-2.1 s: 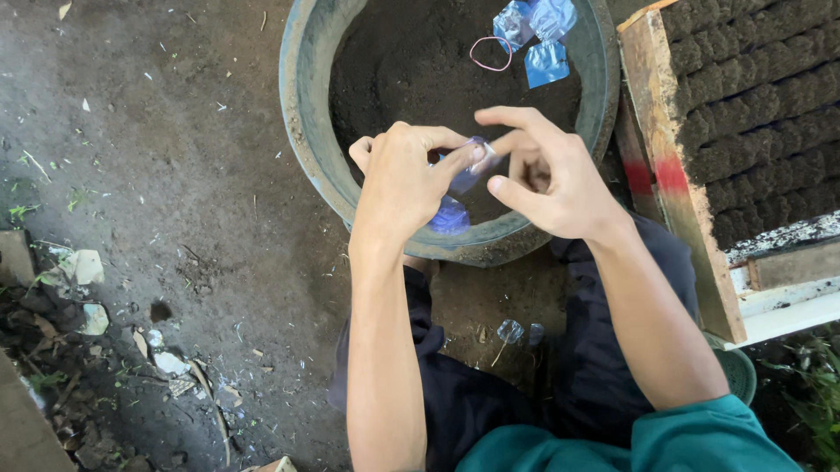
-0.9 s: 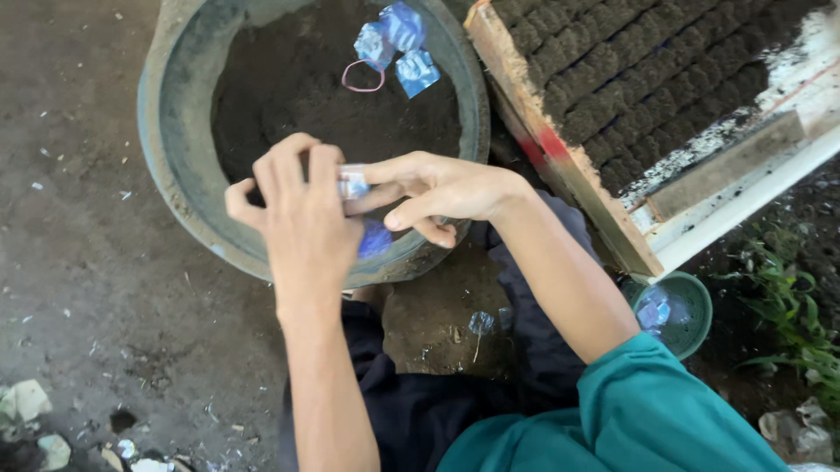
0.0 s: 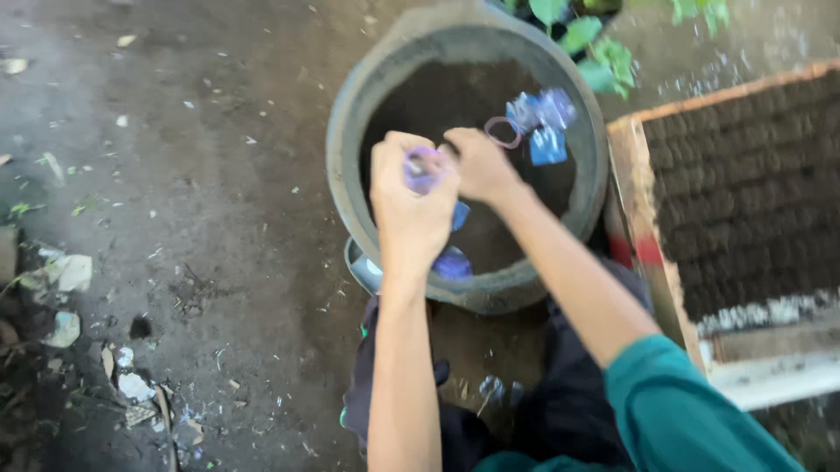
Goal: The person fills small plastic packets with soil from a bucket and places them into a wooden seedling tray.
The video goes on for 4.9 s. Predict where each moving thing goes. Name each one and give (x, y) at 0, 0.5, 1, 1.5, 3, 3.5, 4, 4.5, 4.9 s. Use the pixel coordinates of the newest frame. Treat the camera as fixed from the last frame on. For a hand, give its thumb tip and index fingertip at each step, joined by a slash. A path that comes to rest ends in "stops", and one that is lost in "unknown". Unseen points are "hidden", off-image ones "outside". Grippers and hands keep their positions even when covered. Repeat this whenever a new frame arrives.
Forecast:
small translucent purple-blue plastic packet: (421, 169) (423, 157) (509, 199) (538, 216) (523, 235) (515, 232) (511, 232) stops
left hand: (447, 163)/(431, 157) (450, 153)/(430, 150) (527, 213)/(516, 193) (547, 231)/(540, 211) (537, 238)/(523, 216) (466, 216)/(509, 204) (463, 217)/(505, 201) (458, 218)/(499, 203) (456, 217)/(492, 203)
right hand: (437, 150)/(441, 136) (439, 151)/(433, 160) (582, 55)/(587, 113) (592, 89)/(600, 154) (602, 117)/(608, 170) (569, 140)/(563, 202) (555, 153)/(557, 209) (550, 154)/(560, 207) (547, 155)/(560, 207)

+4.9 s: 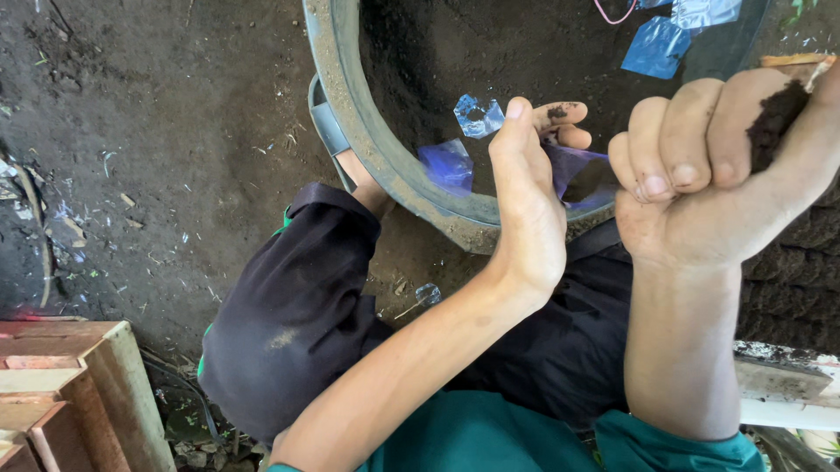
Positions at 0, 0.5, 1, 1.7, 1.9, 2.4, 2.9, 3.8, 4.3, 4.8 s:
small translucent purple-blue plastic packet: (577, 176) (571, 172) (568, 164) (588, 146) (601, 150) outside outside hidden hidden hidden
small translucent purple-blue plastic packet: (478, 115) (478, 115) (478, 115) (478, 115) (478, 115) (478, 115) (478, 115) (478, 115) (490, 105) (514, 85)
left hand: (509, 112)/(575, 111) (508, 112)/(570, 109) (499, 107)/(566, 103) (489, 97)/(581, 104) (503, 106)/(622, 115) (652, 143)/(625, 89) (625, 141)/(633, 57) (593, 97)/(610, 49) (522, 182)/(596, 18) (491, 107)/(466, 26)
right hand: (830, 66)/(727, 185) (791, 68)/(720, 177) (773, 113)/(726, 177) (569, 174)/(587, 117) (579, 172)/(568, 107) outside outside outside (512, 137)/(494, 128) (545, 92)/(529, 109)

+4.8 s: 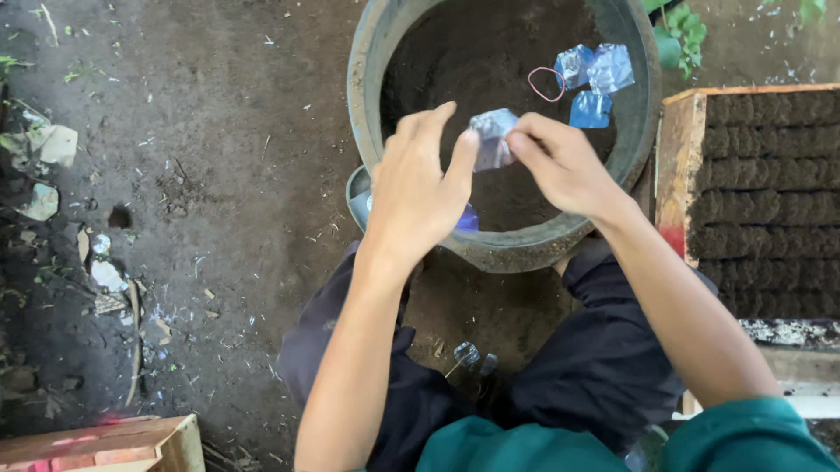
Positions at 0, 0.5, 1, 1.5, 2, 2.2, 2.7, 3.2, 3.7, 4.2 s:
small translucent purple-blue plastic packet: (492, 139) (558, 111) (588, 156) (586, 132) (587, 130) (587, 130) (589, 128) (564, 141) (541, 138) (541, 150)
left hand: (473, 135)/(454, 107) (557, 100)/(559, 100) (595, 118)/(598, 121) (586, 93)/(578, 114) (597, 115)/(596, 127) (593, 116)/(593, 125) (600, 126)/(594, 127) (585, 120)/(585, 120) (572, 123)/(571, 133) (530, 121)/(538, 133)
right hand: (512, 138)/(505, 150) (565, 135)/(541, 125) (651, 139)/(600, 170) (573, 151)/(602, 110) (616, 131)/(646, 107) (667, 145)/(672, 122) (586, 147)/(637, 107) (574, 174)/(609, 120) (569, 185)/(547, 147) (556, 216)/(537, 152)

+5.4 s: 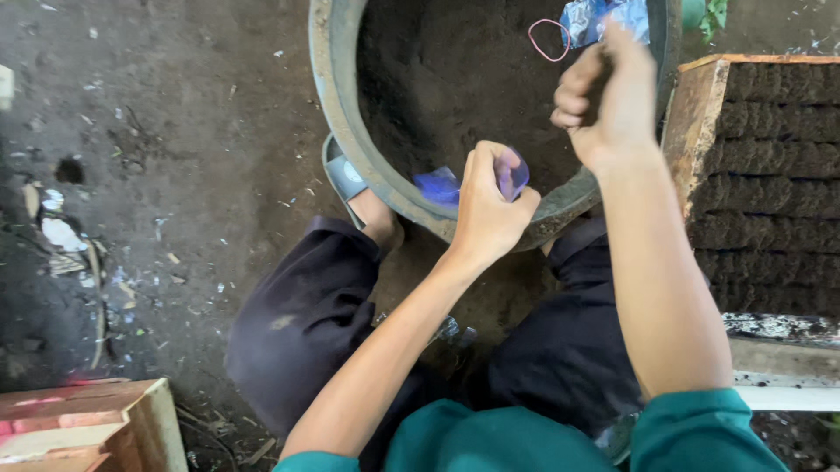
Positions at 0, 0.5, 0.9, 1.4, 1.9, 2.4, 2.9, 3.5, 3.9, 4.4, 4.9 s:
small translucent purple-blue plastic packet: (512, 176) (528, 176) (531, 179) (531, 182) (534, 181) (536, 181) (535, 181) (530, 178) (528, 173) (525, 170) (507, 150)
left hand: (522, 197)/(515, 172) (528, 198)/(525, 169) (528, 200)/(526, 168) (529, 203)/(529, 171) (530, 204)/(532, 169) (528, 207)/(535, 170) (530, 206)/(534, 166) (531, 202)/(528, 162) (529, 198)/(525, 147) (533, 190)/(521, 134) (518, 153)/(502, 115)
right hand: (606, 23)/(599, 77) (619, 46)/(611, 128) (612, 55)/(594, 135) (598, 64)/(580, 140) (605, 73)/(587, 146) (625, 79)/(599, 156) (621, 75)/(599, 159) (611, 78)/(588, 156) (612, 82)/(586, 153) (601, 90)/(575, 154) (588, 106)/(537, 108)

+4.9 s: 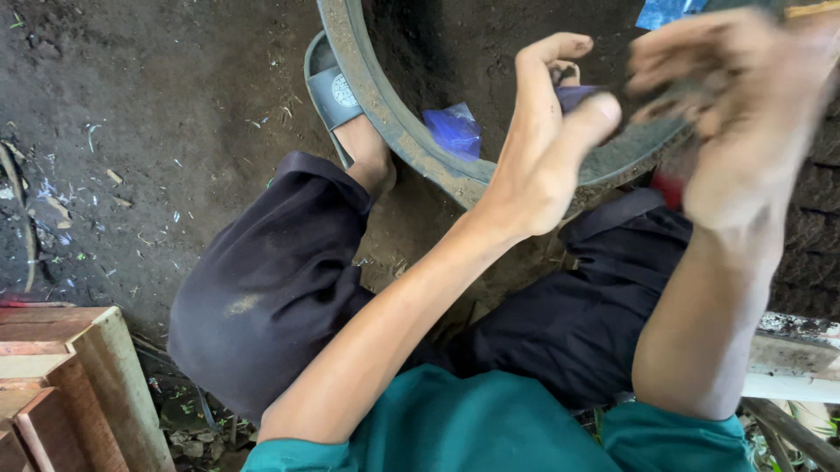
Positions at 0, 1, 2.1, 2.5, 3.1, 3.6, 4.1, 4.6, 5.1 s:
small translucent purple-blue plastic packet: (581, 104) (648, 99) outside hidden hidden hidden hidden hidden hidden
small translucent purple-blue plastic packet: hidden hidden hidden hidden hidden hidden (460, 92) (460, 92) outside
left hand: (603, 111)/(582, 49) (546, 71)/(639, 41) (677, 104)/(597, 35) (704, 85)/outside (587, 70)/(638, 35) (372, 30)/outside (373, 51)/outside (434, 26)/outside outside
right hand: (811, 61)/(643, 47) (625, 108)/(622, 80) outside outside outside (471, 130)/(463, 143) (512, 89)/(506, 95) (496, 74)/(501, 81) outside/(532, 6)

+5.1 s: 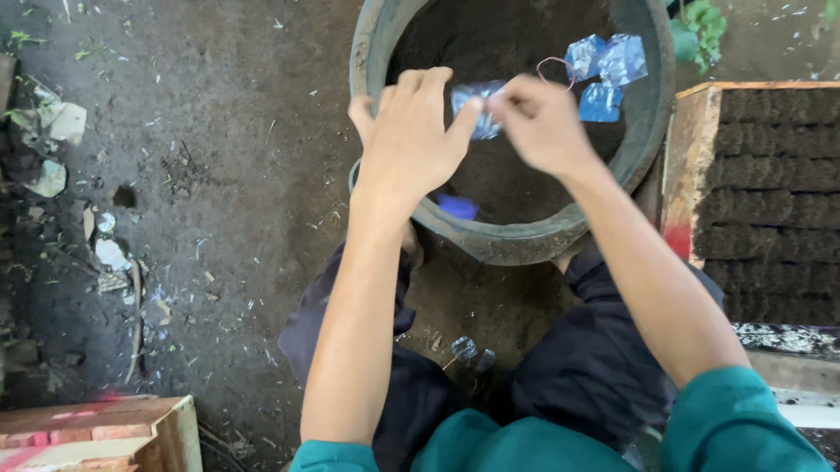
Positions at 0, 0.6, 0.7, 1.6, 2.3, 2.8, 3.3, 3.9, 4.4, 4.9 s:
small translucent purple-blue plastic packet: (478, 110) (565, 109) (578, 98) (537, 113) (524, 113) (518, 125) (511, 116) (510, 115) (514, 113) (513, 150)
left hand: (475, 98)/(448, 77) (583, 96)/(574, 98) (582, 93)/(573, 90) (539, 117)/(545, 112) (518, 102)/(532, 107) (522, 103)/(532, 115) (521, 86)/(524, 114) (503, 157)/(517, 88) (521, 120)/(512, 115) (541, 151)/(520, 134)
right hand: (492, 102)/(492, 117) (584, 95)/(569, 101) (593, 88)/(588, 72) (560, 131)/(556, 77) (545, 136)/(550, 70) (529, 133)/(538, 68) (529, 142)/(541, 79) (545, 175)/(512, 99) (550, 55)/(539, 43) (459, 120)/(475, 128)

